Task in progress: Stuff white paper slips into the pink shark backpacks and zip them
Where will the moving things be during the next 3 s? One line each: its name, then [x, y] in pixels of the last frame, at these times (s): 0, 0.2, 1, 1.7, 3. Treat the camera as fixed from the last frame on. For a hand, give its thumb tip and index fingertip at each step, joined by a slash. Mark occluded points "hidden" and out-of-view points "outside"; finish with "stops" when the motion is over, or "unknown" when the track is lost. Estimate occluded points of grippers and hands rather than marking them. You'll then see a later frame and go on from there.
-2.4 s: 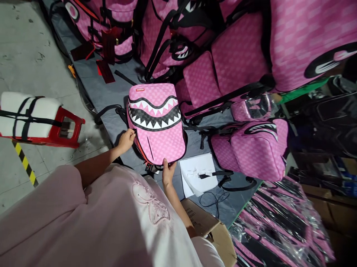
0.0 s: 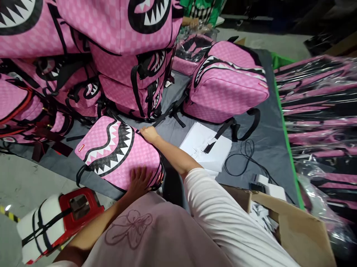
pink shark backpack: [120, 154] [118, 154] [113, 158] [98, 211] [77, 180]
left hand: [150, 186]/[151, 172] [149, 184]/[150, 170] [141, 188]/[145, 175] [70, 215]/[69, 206] [70, 168]/[76, 170]
right hand: [142, 131]/[143, 132] [154, 137]/[154, 137] [156, 180]/[154, 184] [152, 173]/[145, 164] [103, 176]/[111, 191]

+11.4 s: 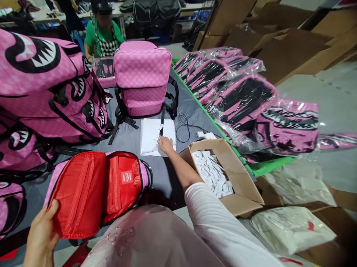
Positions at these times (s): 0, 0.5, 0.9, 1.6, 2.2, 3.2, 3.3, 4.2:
pink shark backpack: [95, 191] [99, 186] [98, 183] [91, 189] [62, 205] [65, 200] stops
thin white paper sheet: [157, 137] [158, 137] [158, 137] [159, 143] [126, 167] [134, 178] [135, 177] [130, 175]
left hand: [66, 202]/[62, 199] [76, 194]/[71, 190] [79, 188]/[76, 181] [74, 191]/[68, 188] [57, 199]/[63, 194] [48, 202]/[55, 197] [49, 202]/[55, 197] [50, 202]/[54, 202]
right hand: [159, 142]/[160, 139] [171, 139]/[179, 139] [175, 138]/[176, 139] [160, 132]/[159, 132] [114, 186]/[115, 186] [117, 183]/[118, 169] [119, 183]/[119, 169] [116, 189]/[111, 176]

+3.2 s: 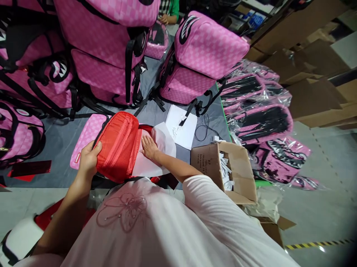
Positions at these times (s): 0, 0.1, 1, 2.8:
left hand: [105, 142]/[103, 141] [105, 143]/[103, 141] [106, 143]/[104, 145] [153, 147]/[154, 146]
right hand: [139, 151]/[141, 139] [140, 152]/[142, 139] [138, 156]/[134, 143] [166, 150]/[163, 144]

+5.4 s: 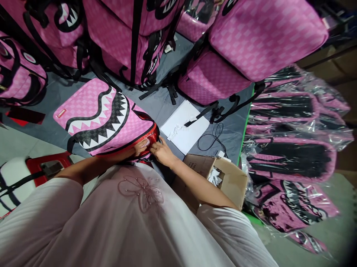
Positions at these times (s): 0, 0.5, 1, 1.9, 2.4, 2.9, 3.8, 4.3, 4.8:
pink shark backpack: [106, 122] [109, 127] [108, 132] [108, 137] [97, 123] [97, 127] [93, 126] [93, 123] [97, 124]
right hand: [152, 151]/[150, 153] [151, 152]/[148, 152] [155, 145]/[151, 145] [146, 147]/[147, 139] [139, 142]/[147, 134] unknown

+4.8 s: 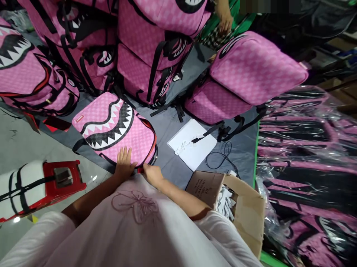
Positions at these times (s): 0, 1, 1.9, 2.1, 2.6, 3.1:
pink shark backpack: [114, 132] [118, 127] [139, 137] [140, 133] [119, 126] [101, 121]
left hand: [137, 160]/[131, 148] [149, 159]/[151, 145] [128, 112]/[139, 98] [155, 144]/[159, 110] [124, 82]/[126, 85] [109, 86]/[113, 97]
right hand: [145, 169]/[144, 168] [156, 119]/[154, 120] [178, 108]/[173, 107] [181, 104]/[174, 104] [145, 105]/[142, 110] [134, 119]/[130, 124]

